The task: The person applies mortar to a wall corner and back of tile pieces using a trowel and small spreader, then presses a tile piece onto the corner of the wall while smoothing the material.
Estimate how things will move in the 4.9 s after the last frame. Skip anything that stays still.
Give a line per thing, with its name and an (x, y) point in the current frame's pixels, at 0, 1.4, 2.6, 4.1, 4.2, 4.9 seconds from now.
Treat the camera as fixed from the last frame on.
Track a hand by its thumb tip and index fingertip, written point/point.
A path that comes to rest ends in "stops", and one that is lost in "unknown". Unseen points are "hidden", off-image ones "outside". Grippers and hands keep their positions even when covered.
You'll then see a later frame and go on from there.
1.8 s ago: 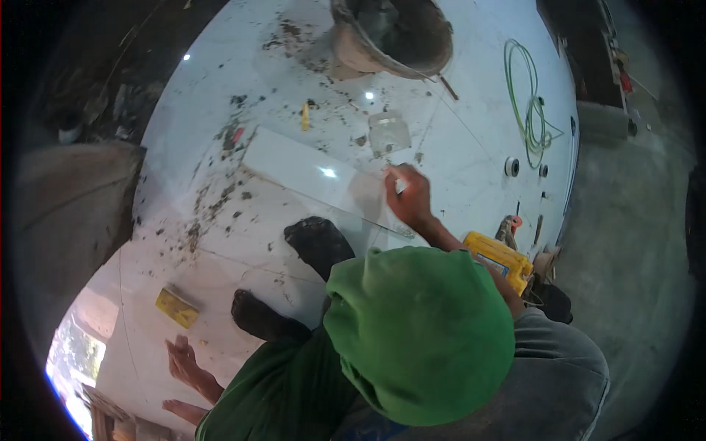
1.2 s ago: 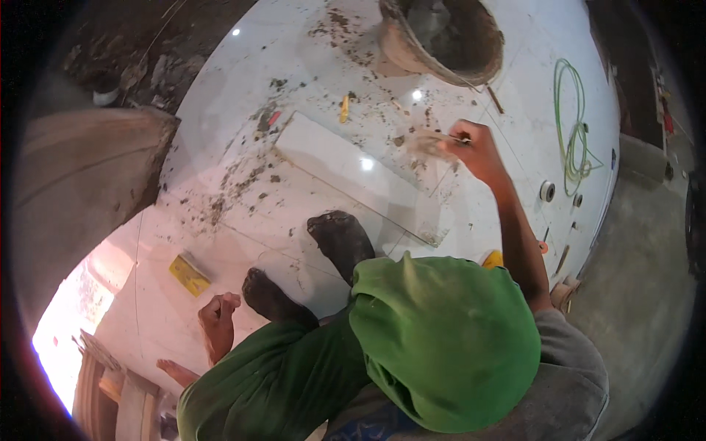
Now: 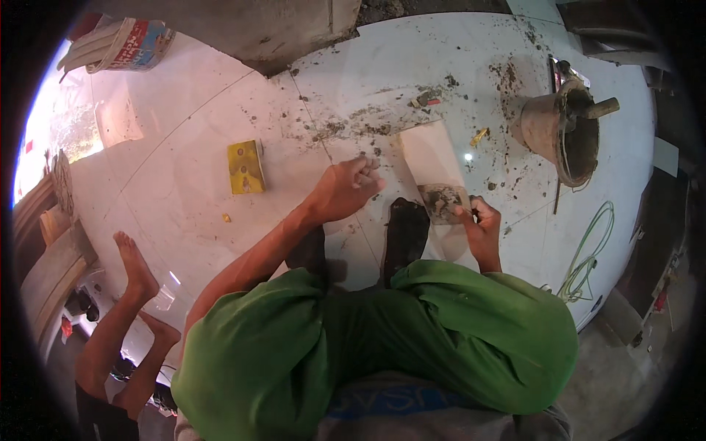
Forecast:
long white tile piece: (436, 174) (372, 213) (394, 151) (389, 165) (383, 169) (383, 153)
flat gray mortar spreader: (443, 203) (424, 101) (388, 211) (370, 244) (368, 260) (368, 240)
left hand: (384, 182)/(375, 165) (387, 204)/(388, 199) (376, 134)/(410, 152) (377, 114)/(414, 133) (377, 113)/(414, 133) (391, 117)/(403, 139)
right hand: (458, 208)/(461, 212) (439, 117)/(434, 101) (398, 222)/(388, 215) (394, 233)/(380, 230) (395, 235)/(380, 232) (394, 227)/(383, 217)

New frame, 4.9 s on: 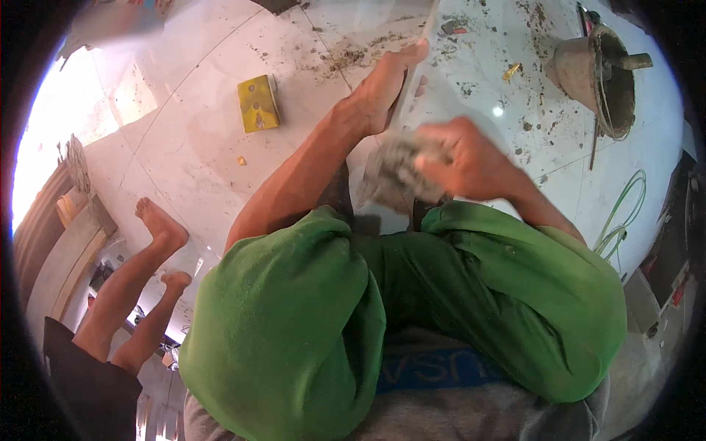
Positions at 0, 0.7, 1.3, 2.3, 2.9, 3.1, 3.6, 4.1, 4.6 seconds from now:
long white tile piece: (413, 86) (450, 45) (199, 54) (193, 140) (147, 136) (152, 123) (136, 70) outside outside
flat gray mortar spreader: (397, 168) (570, 79) hidden (215, 166) (214, 165) (226, 186) (412, 72) (495, 64) (526, 68)
left hand: (418, 40)/(433, 66) (392, 139)/(398, 75) (227, 238)/(200, 146) (129, 105)/(147, 86) (93, 146)/(115, 82) (101, 147)/(119, 82) (127, 56)/(111, 41) outside outside
right hand: (427, 153)/(414, 143) (593, 96)/(578, 59) (588, 66)/(579, 32) (252, 164)/(234, 170) (228, 142)/(220, 135) (239, 168)/(226, 154) (427, 65)/(419, 53) (514, 61)/(510, 57) (547, 67)/(545, 59)

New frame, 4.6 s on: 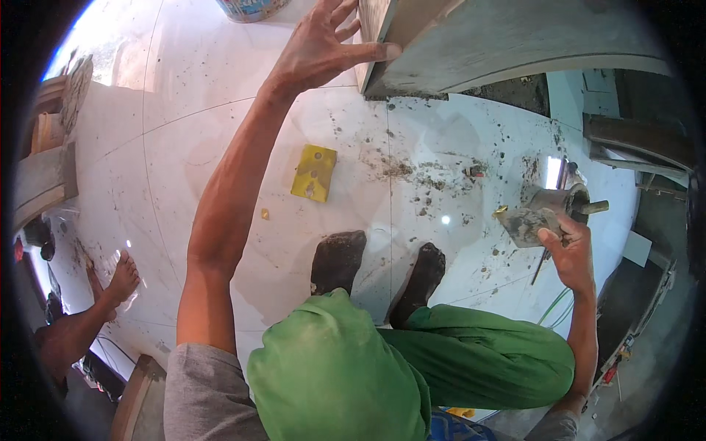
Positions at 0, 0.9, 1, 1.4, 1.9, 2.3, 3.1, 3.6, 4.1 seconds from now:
long white tile piece: (375, 31) outside outside outside outside (390, 38) (351, 48) (328, 60) (327, 64)
flat gray mortar spreader: (527, 226) (522, 211) (520, 212) (518, 207) (517, 205) (512, 202) (471, 202) (450, 196) (448, 196)
left hand: (395, 51)/outside (408, 63)/outside (408, 63)/outside (410, 65)/outside (410, 66)/outside (390, 65)/outside (374, 72)/(370, 47) (356, 75)/(351, 57) (343, 76)/(341, 59)
right hand: (542, 230)/(539, 222) (536, 218)/(533, 209) (535, 217)/(533, 209) (533, 209)/(534, 205) (532, 209)/(534, 209) (530, 205)/(528, 200) (482, 207)/(485, 216) (461, 196)/(456, 200) (460, 197)/(455, 197)

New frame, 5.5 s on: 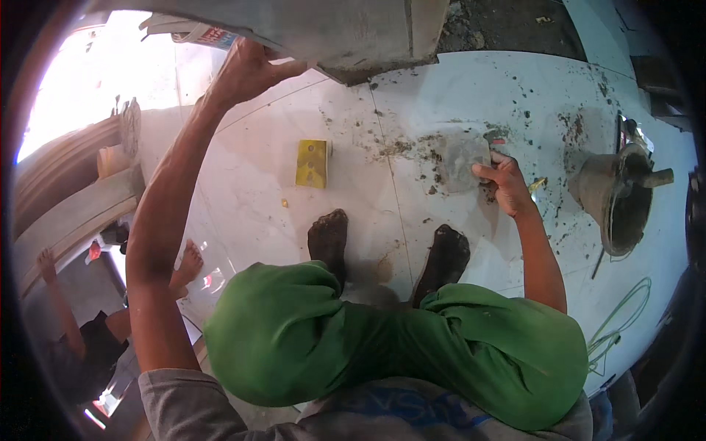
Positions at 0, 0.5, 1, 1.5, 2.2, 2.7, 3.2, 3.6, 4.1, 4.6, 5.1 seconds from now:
long white tile piece: (276, 51) (307, 31) (331, 3) (313, 39) outside outside outside (315, 2) (298, 20) (295, 22) (265, 45)
flat gray mortar spreader: (463, 161) (438, 170) (377, 131) (350, 109) (396, 106) (489, 70) outside (455, 8) (461, 51) (463, 77) (390, 187)
left hand: (309, 60)/(301, 36) (320, 53)/outside (314, 55)/(299, 6) (311, 56)/(298, 11) (320, 56)/(302, 6) (327, 46)/outside (329, 48)/outside (328, 47)/outside (317, 49)/outside (314, 50)/outside (310, 59)/(302, 30)
right hand: (477, 167)/(473, 160) (455, 178)/(455, 175) (387, 138)/(391, 143) (352, 119)/(354, 115) (404, 129)/(405, 119) (489, 114)/(485, 78) (502, 88)/outside outside (309, 38)/(302, 2) (521, 81)/(513, 79) (427, 181)/(428, 181)

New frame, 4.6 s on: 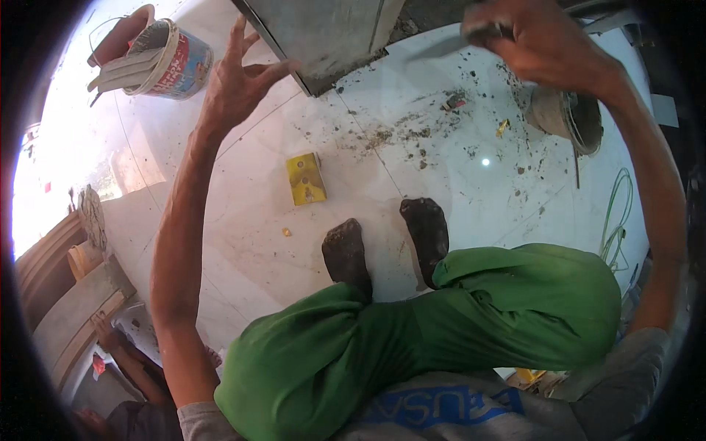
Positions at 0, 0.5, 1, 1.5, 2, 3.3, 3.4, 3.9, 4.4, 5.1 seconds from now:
long white tile piece: (268, 39) (240, 67) (249, 78) (251, 73) (244, 66) (258, 54) (273, 49) (283, 54) (290, 72) (294, 80)
flat gray mortar spreader: (447, 47) (392, 173) (352, 128) (334, 114) (336, 115) (342, 130) (358, 131) (374, 43) (319, 57) (310, 60)
left hand: (293, 61)/(254, 14) (288, 72)/(271, 48) (285, 76)/(275, 63) (284, 73)/(270, 65) (286, 70)/(271, 61) (287, 65)/(267, 48) (290, 60)/(265, 38) (289, 59)/(247, 2) (292, 51)/(247, 2) (290, 51)/(244, 6)
right hand: (491, 39)/(483, 40) (422, 155)/(422, 156) (365, 141)/(371, 147) (338, 117)/(336, 126) (340, 118)/(340, 126) (358, 134)/(355, 139) (373, 137)/(373, 140) (396, 45)/(383, 30) (358, 48)/(334, 46) (355, 59)/(334, 53)

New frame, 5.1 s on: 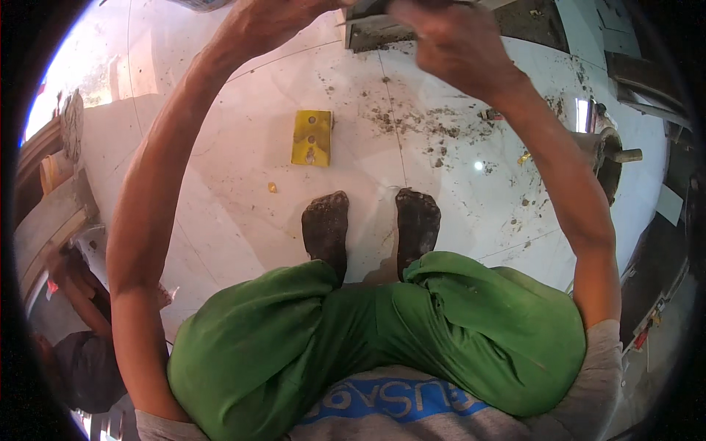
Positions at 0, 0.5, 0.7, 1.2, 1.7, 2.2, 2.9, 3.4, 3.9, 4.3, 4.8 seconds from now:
flat gray mortar spreader: (370, 10) (388, 22) (367, 17) (382, 27) (367, 25) (374, 35) (369, 32) (363, 59) (358, 76) (345, 67) (374, 87)
right hand: (422, 30)/(400, 13) (430, 38)/(404, 23) (412, 38)/(386, 24) (422, 42)/(400, 30) (403, 47)/(380, 29) (410, 52)/(388, 37) (397, 56)/(378, 39) (397, 64)/(383, 49) (389, 86)/(379, 74) (376, 97)/(365, 88) (404, 102)/(387, 83)

